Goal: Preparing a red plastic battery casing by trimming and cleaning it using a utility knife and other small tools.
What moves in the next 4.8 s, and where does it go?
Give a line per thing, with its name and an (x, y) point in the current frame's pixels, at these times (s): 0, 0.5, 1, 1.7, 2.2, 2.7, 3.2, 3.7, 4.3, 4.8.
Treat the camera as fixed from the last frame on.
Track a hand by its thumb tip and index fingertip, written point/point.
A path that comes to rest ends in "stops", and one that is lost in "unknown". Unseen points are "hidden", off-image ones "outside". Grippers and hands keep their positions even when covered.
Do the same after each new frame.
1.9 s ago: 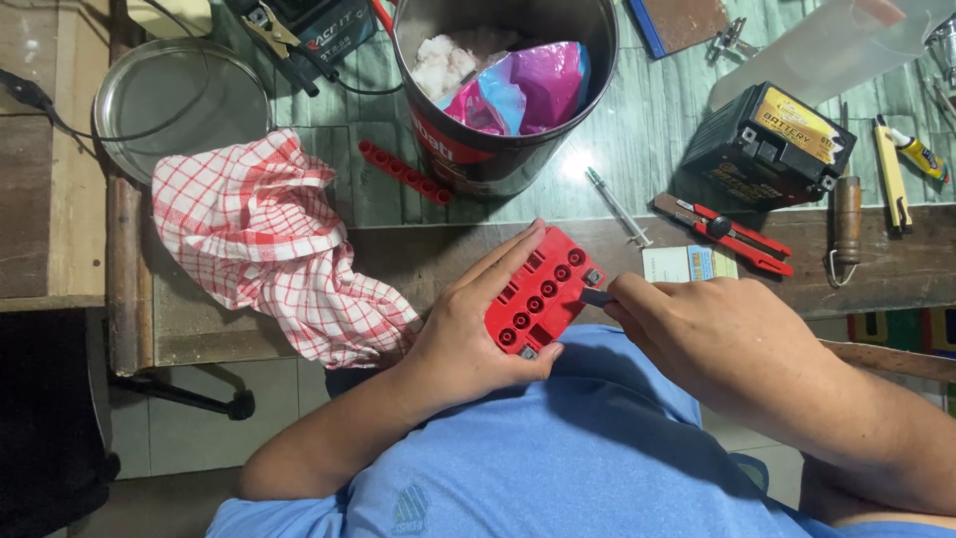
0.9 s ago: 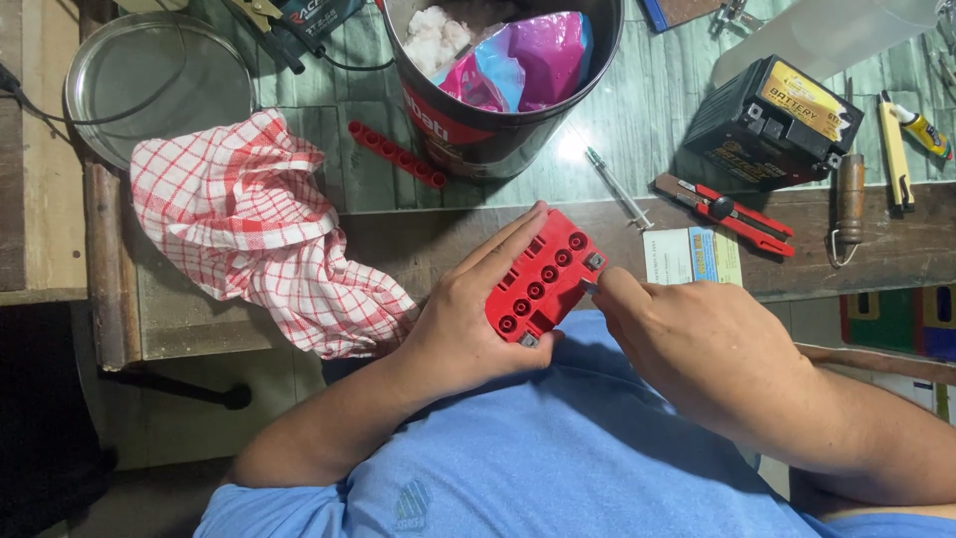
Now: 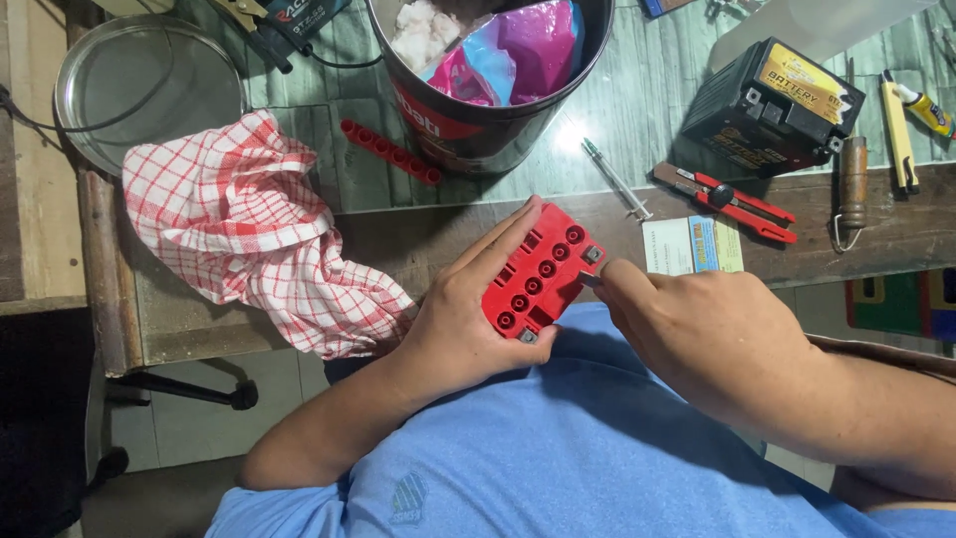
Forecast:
long flat metal blade: (851, 348) (854, 355) (867, 361) (863, 358) (854, 341) (847, 333) (806, 331) (829, 369) (609, 282) (592, 295)
right hand: (615, 308)/(632, 290) (617, 312)/(636, 295) (634, 312)/(653, 298) (622, 315)/(645, 305) (610, 311)/(642, 303) (604, 307)/(629, 303) (594, 299)/(606, 286) (607, 315)/(636, 311) (610, 307)/(637, 314) (614, 307)/(596, 315)

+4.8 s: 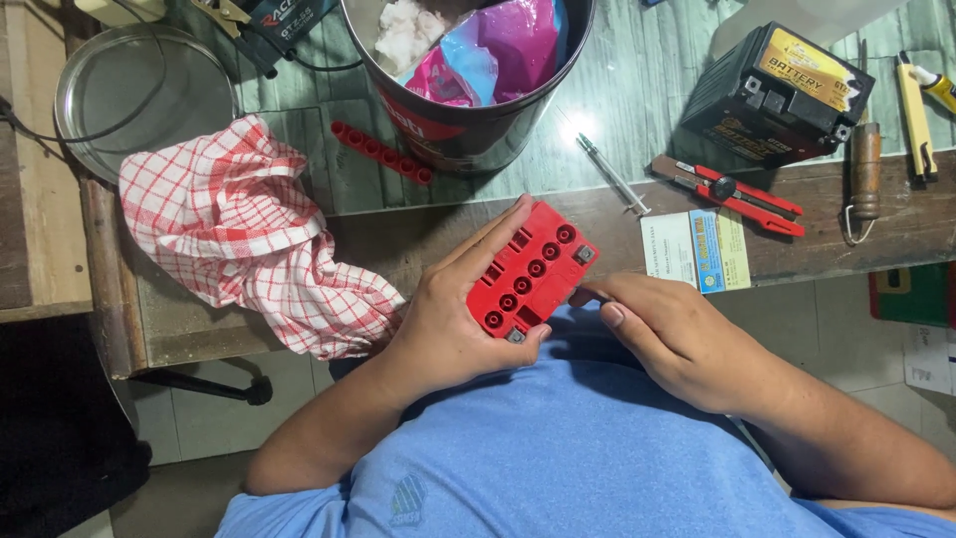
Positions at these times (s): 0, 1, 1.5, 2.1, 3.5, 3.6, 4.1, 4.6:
long flat metal blade: (584, 296) (761, 302) (752, 306) (767, 298) (764, 297) (773, 292) (754, 301) (749, 325)
right hand: (605, 308)/(589, 315) (581, 324)/(593, 294) (575, 322)/(592, 300) (590, 325)/(616, 312) (587, 323)/(611, 306) (589, 323)/(613, 302) (583, 323)/(606, 303) (585, 316)/(600, 298)

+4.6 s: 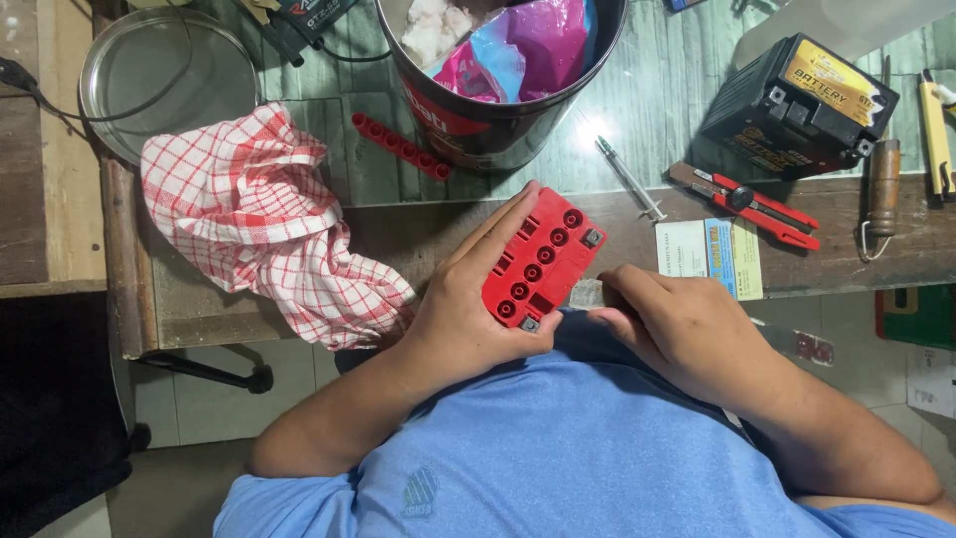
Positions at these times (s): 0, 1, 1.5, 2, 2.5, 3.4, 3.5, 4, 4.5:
red-topped battery casing: (542, 260) (541, 258) (538, 258) (524, 247) stops
long flat metal blade: (765, 333) (587, 293) (663, 290) (860, 259) (636, 241) (860, 309) (867, 317) (839, 323) (845, 317)
left hand: (558, 320)/(533, 187) (558, 320)/(531, 186) (548, 324)/(537, 190) (510, 312)/(510, 189) (538, 306)/(492, 172) (538, 305)/(491, 171) (538, 303)/(492, 172) (548, 296)/(495, 172) (541, 302)/(493, 174)
right hand: (597, 318)/(613, 300) (594, 315)/(616, 318) (669, 315)/(662, 273) (671, 285)/(632, 215) (671, 265)/(667, 262) (596, 281)/(624, 257) (596, 284)/(619, 258) (605, 283)/(616, 278) (605, 268)/(647, 268)

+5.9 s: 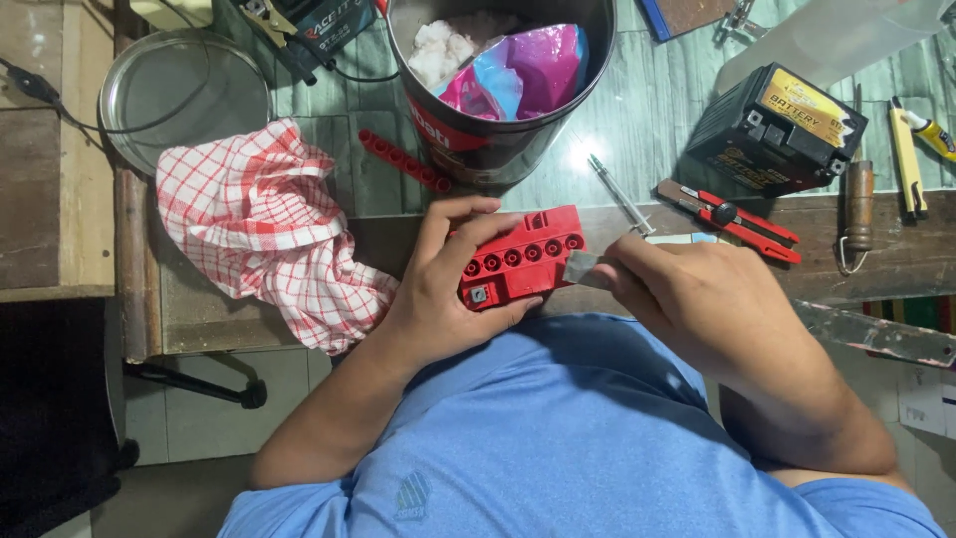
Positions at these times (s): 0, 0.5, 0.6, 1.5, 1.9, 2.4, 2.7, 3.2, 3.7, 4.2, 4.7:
long flat metal blade: (822, 320) (945, 245) outside (887, 140) (852, 124) (858, 115) (857, 117) (824, 200) stops
bent black metal rod: outside outside outside outside outside outside outside outside outside outside (735, 240)
left hand: (535, 303)/(511, 217) (538, 288)/(549, 271) (540, 289)/(549, 272) (542, 288)/(550, 270) (541, 292)/(546, 270) (539, 292)/(545, 268) (538, 291)/(546, 267) (538, 293)/(546, 267) (542, 292)/(543, 260) (533, 298)/(512, 211) (514, 314)/(481, 215)
right hand: (604, 277)/(629, 271) (919, 250)/(930, 195) outside (872, 203)/(873, 189) (859, 208)/(828, 186) (862, 182)/(842, 162) (854, 179)/(838, 161) (913, 176)/(905, 155) outside outside (800, 314)/(818, 269)

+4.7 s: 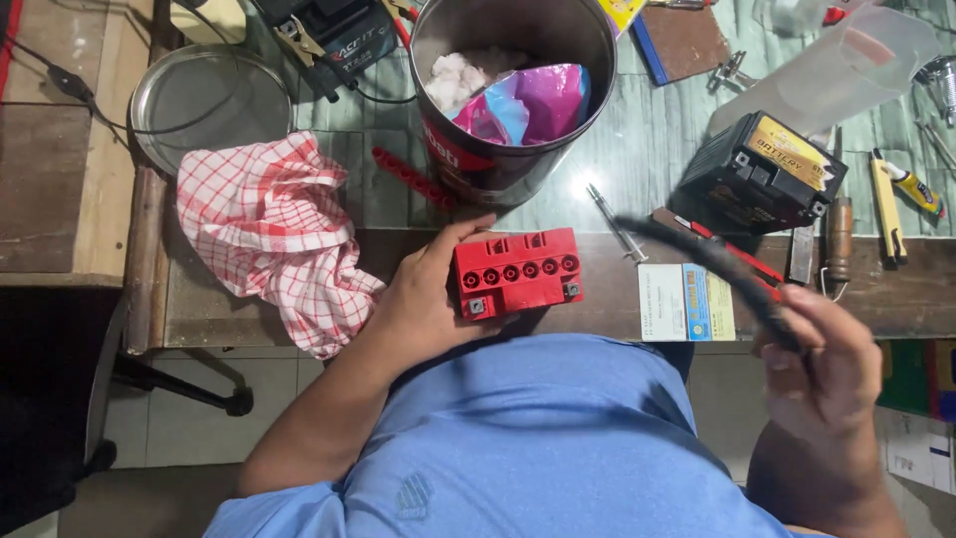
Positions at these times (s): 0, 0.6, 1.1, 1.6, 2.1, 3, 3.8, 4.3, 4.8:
bent black metal rod: (724, 269) (724, 286) (649, 302) (628, 294) (651, 293) (665, 295) (638, 299) (664, 292) (661, 294)
left hand: (511, 327)/(485, 230) (523, 313)/(489, 230) (526, 311)/(489, 229) (532, 311)/(489, 230) (528, 311)/(488, 231) stops
right hand: (783, 343)/(801, 301) (789, 365)/(787, 350) (727, 361)/(703, 328) (708, 353)/(680, 316) (752, 354)/(728, 327) (761, 359)/(746, 333) (723, 363)/(699, 326) (761, 357)/(744, 329) (752, 354)/(724, 322)

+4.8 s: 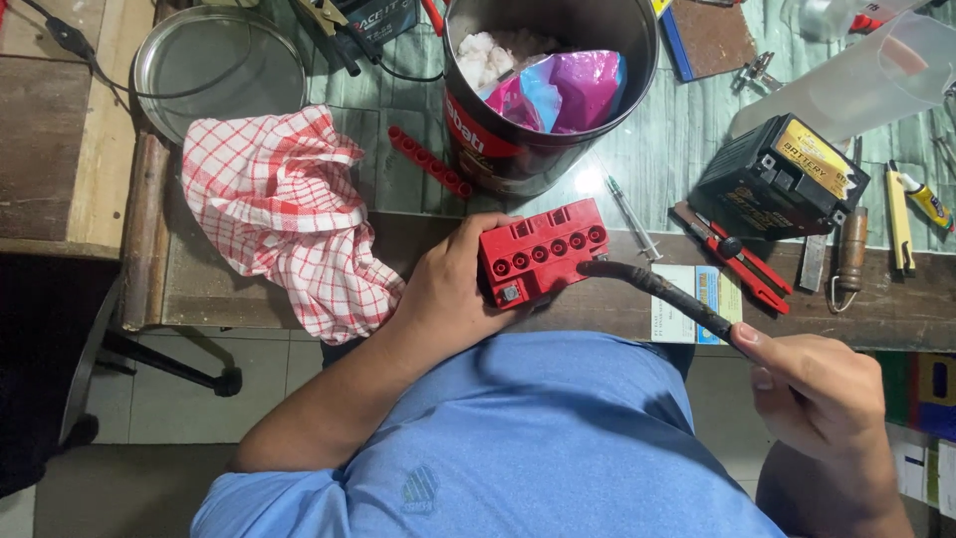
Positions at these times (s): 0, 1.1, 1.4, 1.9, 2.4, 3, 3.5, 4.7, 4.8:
bent black metal rod: (675, 297) (659, 299) (664, 304) (637, 312) (659, 309) (661, 305) (756, 287) outside outside
right hand: (764, 362)/(739, 329) (764, 356)/(745, 330) (751, 356)/(731, 327) (728, 365)/(704, 335) (739, 369)/(728, 341) (755, 364)/(737, 338) (835, 375)/(829, 360) (949, 261)/outside (950, 260)/outside

